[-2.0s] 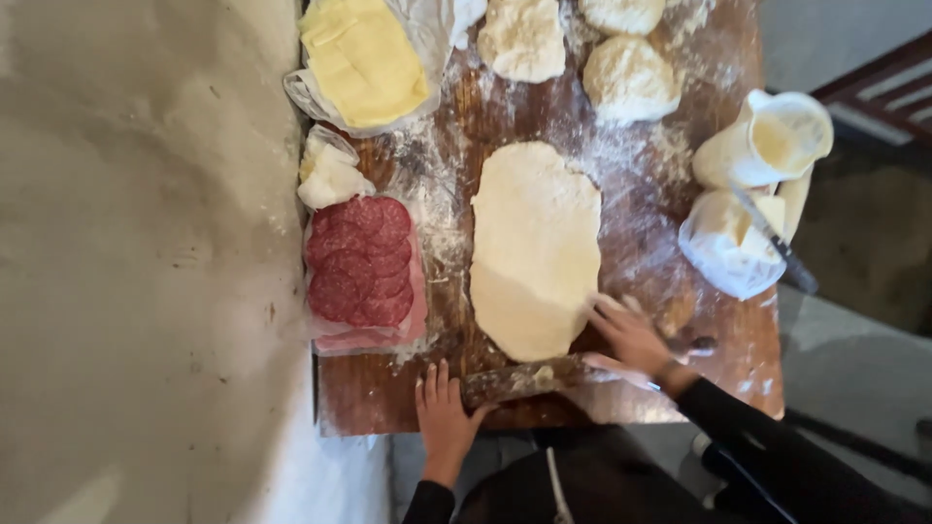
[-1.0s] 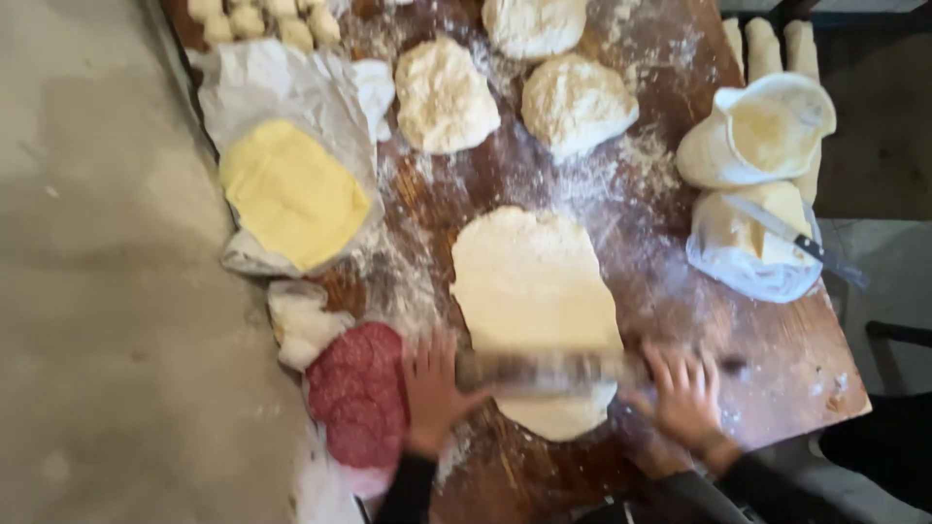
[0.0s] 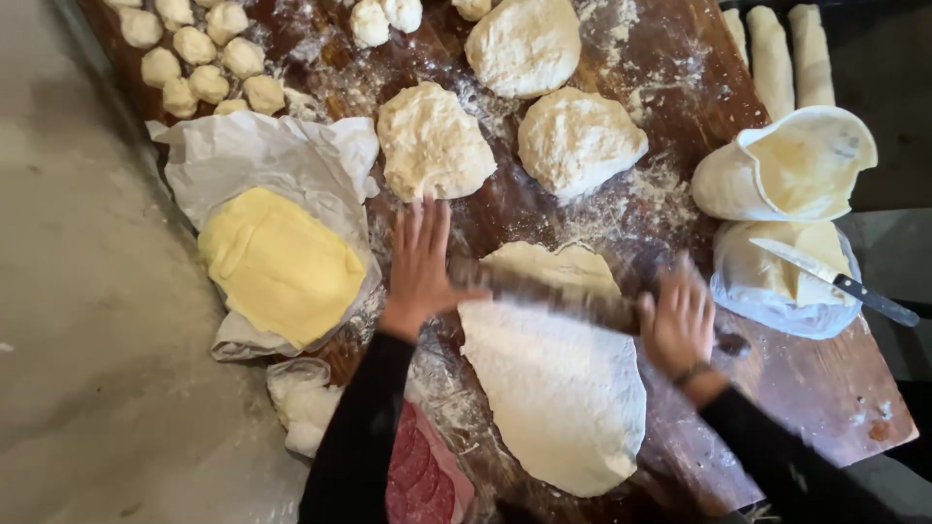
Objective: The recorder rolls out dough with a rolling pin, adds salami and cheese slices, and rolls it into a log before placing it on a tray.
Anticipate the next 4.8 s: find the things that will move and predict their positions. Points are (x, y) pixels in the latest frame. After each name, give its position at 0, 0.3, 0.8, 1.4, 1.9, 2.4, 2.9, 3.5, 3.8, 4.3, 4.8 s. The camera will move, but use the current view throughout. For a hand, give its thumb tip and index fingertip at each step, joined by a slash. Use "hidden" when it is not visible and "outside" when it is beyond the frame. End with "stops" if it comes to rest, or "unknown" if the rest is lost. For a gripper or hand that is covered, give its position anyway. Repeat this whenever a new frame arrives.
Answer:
wooden rolling pin: (565, 298) (583, 277) (578, 393) (620, 479) outside outside (892, 456) (895, 477) stops
flat oval dough sheet: (553, 367) (558, 368) (561, 370) (565, 354) (568, 367) (568, 367) (568, 367) (568, 373) (558, 356) (560, 351) (534, 244)
left hand: (486, 294)/(439, 203) (504, 232)/(449, 138) (484, 371)/(431, 329) (508, 437)/(453, 412) outside outside outside (577, 474)/(525, 462) (571, 451)/(542, 441) (557, 421)/(557, 413) (406, 260)/(431, 240)
right hand: (644, 297)/(666, 267) (663, 247)/(688, 216) (636, 319)/(645, 290) (653, 360)/(660, 323) (713, 483)/(712, 433) outside/(862, 508) (835, 484)/(879, 472) (721, 472)/(733, 439) (605, 415)/(608, 409) (608, 413)/(616, 406) (638, 242)/(604, 220)

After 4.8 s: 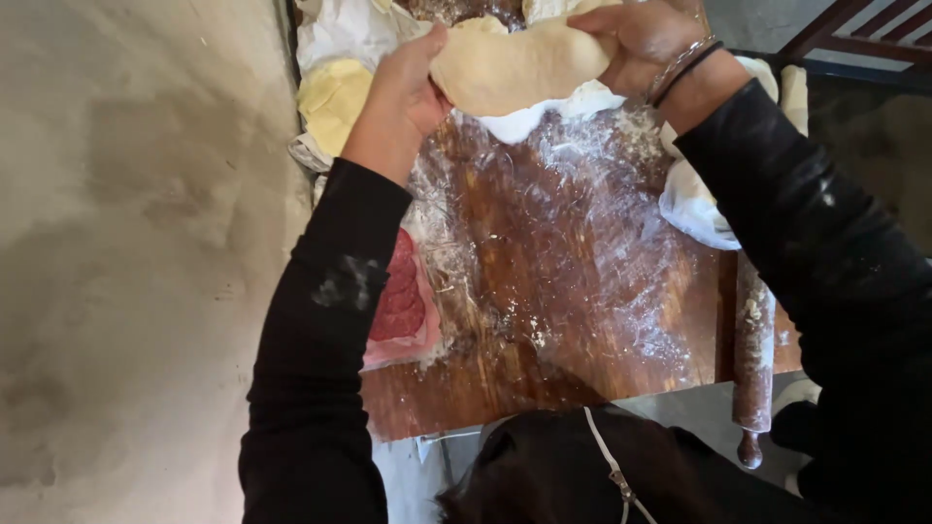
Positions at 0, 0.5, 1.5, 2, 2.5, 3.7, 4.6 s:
wooden rolling pin: (754, 313) (754, 313) (753, 280) (663, 399) (576, 338) (517, 196) (498, 152)
flat oval dough sheet: (521, 76) (524, 223) (532, 250) (532, 250) (532, 250) (522, 252) (517, 223)
left hand: (436, 27)/(455, 35) (504, 281)/(505, 285) (525, 379)/(504, 366) (560, 409)/(526, 361) (516, 409)/(471, 389) (484, 218)/(447, 160) (452, 199)/(425, 138)
right hand: (574, 21)/(559, 18) (581, 273)/(580, 272) (726, 344)/(769, 336) (727, 439)/(717, 394) (643, 343)/(639, 304) (612, 242)/(644, 215) (554, 231)/(582, 197)

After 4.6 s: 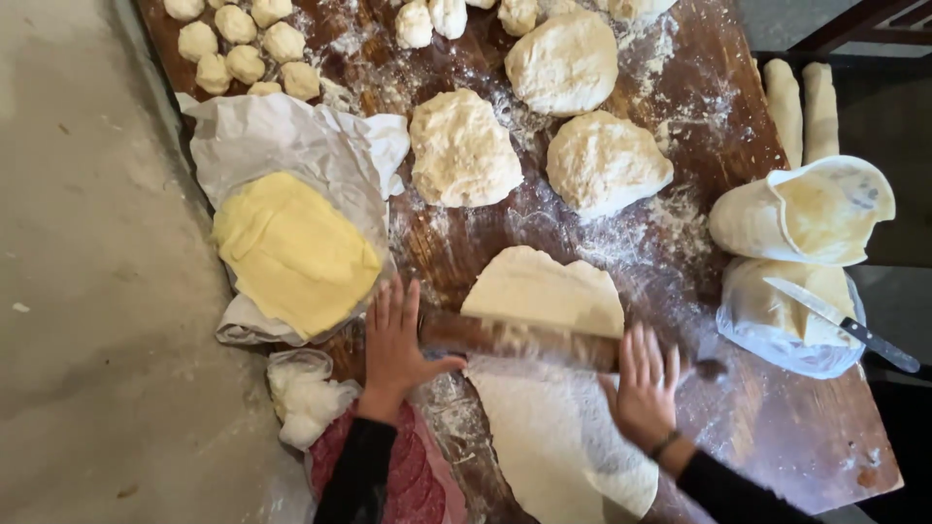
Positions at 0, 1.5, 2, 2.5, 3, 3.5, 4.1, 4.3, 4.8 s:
wooden rolling pin: (539, 344) (577, 492) outside (832, 431) (817, 341) (803, 362) stops
flat oval dough sheet: (556, 386) (546, 369) (543, 337) stops
left hand: (464, 358)/(412, 275) (503, 501)/(442, 463) outside outside/(549, 519) outside/(447, 502) (399, 464)/(372, 463) (384, 470)/(385, 469) (386, 484)/(385, 480) (388, 482)/(364, 477)
right hand: (598, 373)/(630, 328) (639, 468)/(663, 420) outside (816, 512)/(845, 499) (789, 423)/(869, 413) (655, 435)/(671, 405) (377, 432)/(372, 411) (345, 425)/(357, 386) (362, 411)/(370, 404)

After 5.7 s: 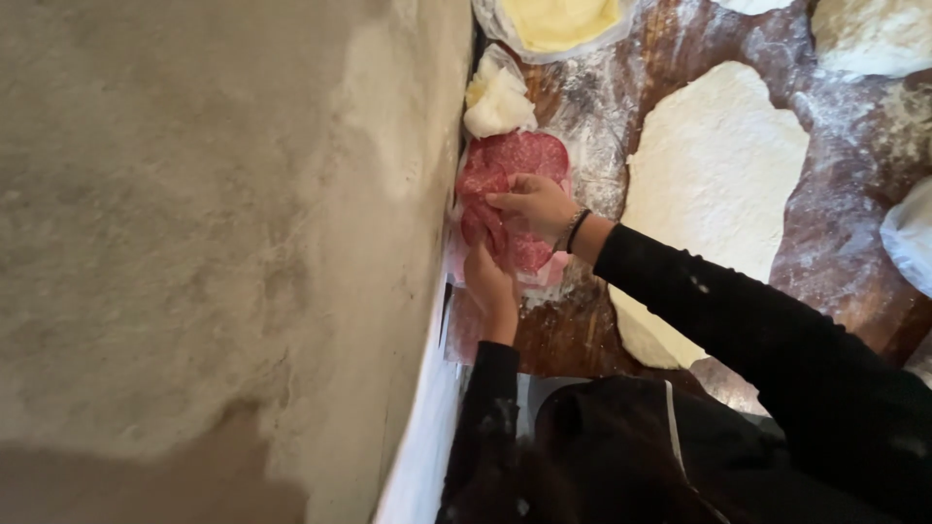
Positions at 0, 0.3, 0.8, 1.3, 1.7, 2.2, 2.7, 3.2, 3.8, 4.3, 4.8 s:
round salami slice: (488, 215) (542, 197) (756, 171) (699, 137) (711, 137) stops
round salami slice: hidden hidden (558, 266) (582, 270) (621, 249) (690, 202) (704, 197) stops
round salami slice: hidden hidden (566, 299) (584, 302) (613, 265) (561, 260) (613, 281) (679, 254) (695, 253) stops
round salami slice: hidden hidden hidden hidden hidden hidden hidden hidden (489, 157) (496, 132) (650, 316)
left hand: (510, 241)/(483, 226) (520, 246)/(516, 230) (547, 275)/(554, 272) (581, 300)/(580, 286) (621, 285)/(618, 274) (541, 242)/(541, 245) (610, 273)/(604, 265) (551, 218)/(533, 197) (517, 174)/(510, 173) (470, 128)/(473, 130) (635, 305)/(627, 293)
right hand: (493, 198)/(496, 196) (567, 193)/(562, 195) (770, 160)/(769, 158) (703, 151)/(742, 135) (633, 258)/(610, 266) (706, 203)/(699, 198) (646, 257)/(638, 241) (674, 263)/(708, 249) (686, 286)/(713, 271) (698, 323)/(711, 315) (645, 321)/(638, 309)

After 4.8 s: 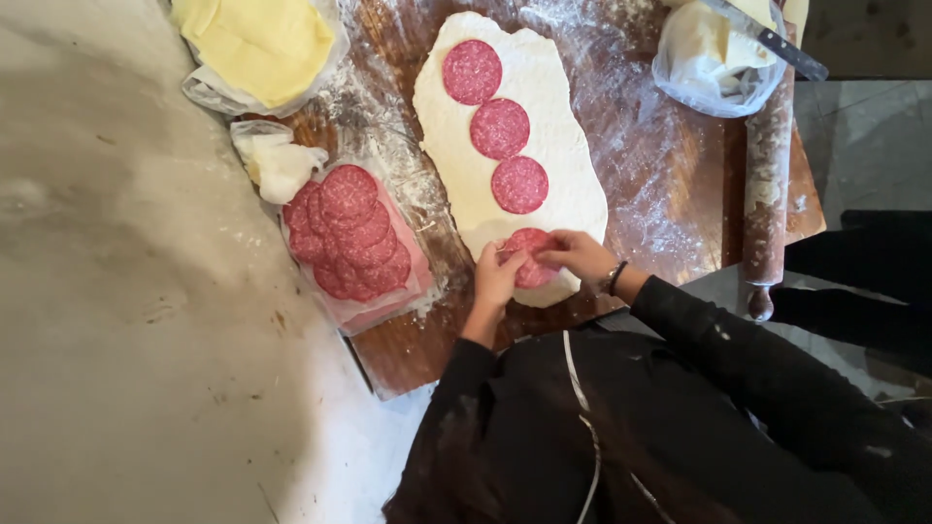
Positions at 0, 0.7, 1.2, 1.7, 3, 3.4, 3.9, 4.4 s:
round salami slice: (530, 258) (567, 226) stops
black-handled knife: (763, 35) (763, 35) (830, 126) (826, 197) (615, 222) (611, 228) (633, 243) (597, 114)
small pale cheese chunk: hidden hidden (716, 31) (730, 19) (590, 212) (583, 214) (564, 221) (505, 221)
thin cheese strip: hidden hidden hidden hidden hidden hidden (595, 203) (591, 151)
left hand: (523, 249)/(514, 242) (528, 238)/(507, 230) (727, 62)/(686, 45) (760, 40)/(731, 10) (619, 208)/(599, 182) (610, 215)/(588, 194) (566, 212)/(563, 183) (493, 207)/(493, 191)
right hand: (537, 259)/(531, 249) (703, 109)/(743, 80) (827, 132)/(840, 125) (819, 209)/(827, 198) (629, 250)/(649, 243) (621, 249)/(641, 241) (662, 244)/(647, 283) (587, 152)/(594, 164)

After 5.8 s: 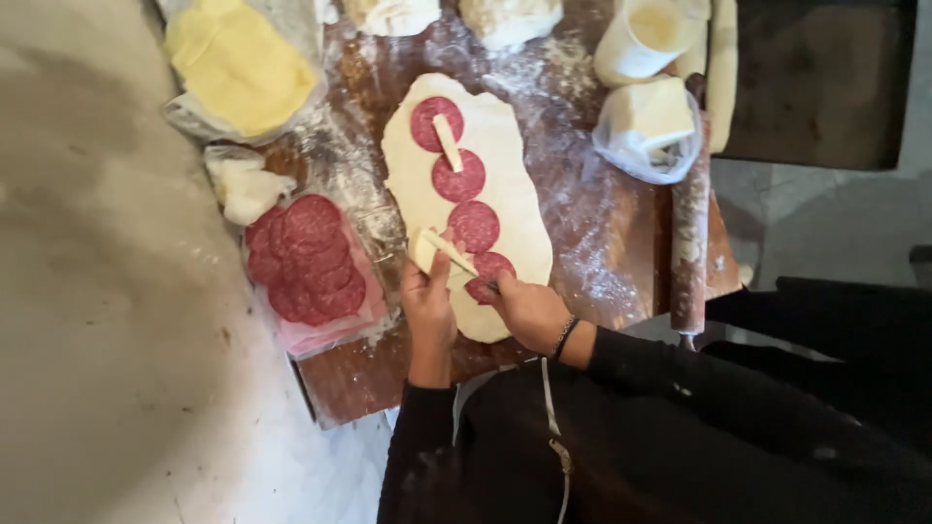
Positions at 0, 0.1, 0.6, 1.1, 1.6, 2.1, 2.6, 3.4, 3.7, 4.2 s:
black-handled knife: (479, 278) (485, 282) (498, 281) (494, 236) (492, 168) (463, 273) (488, 282) (483, 286) (475, 284) (493, 256)
small pale cheese chunk: (428, 253) (435, 256) (452, 260) (467, 280) (424, 305) (441, 277) (455, 269) (454, 274) (452, 290) (487, 293)
thin cheese strip: hidden hidden hidden (478, 276) (489, 206) (482, 200) stops
left hand: (441, 254)/(436, 232) (447, 258)/(442, 234) (465, 257)/(457, 237) (462, 270)/(472, 256) (411, 294)/(419, 278) (428, 278)/(431, 268) (452, 265)/(458, 250) (453, 266)/(461, 252) (437, 267)/(446, 258) (481, 296)/(490, 285)
right hand: (489, 296)/(504, 287) (485, 298)/(508, 291) (498, 294)/(515, 286) (489, 283)/(497, 262) (483, 199)/(497, 198) (490, 298)/(491, 283) (500, 306)/(517, 299) (495, 306)/(504, 296) (485, 306)/(490, 313) (499, 292)/(503, 286)

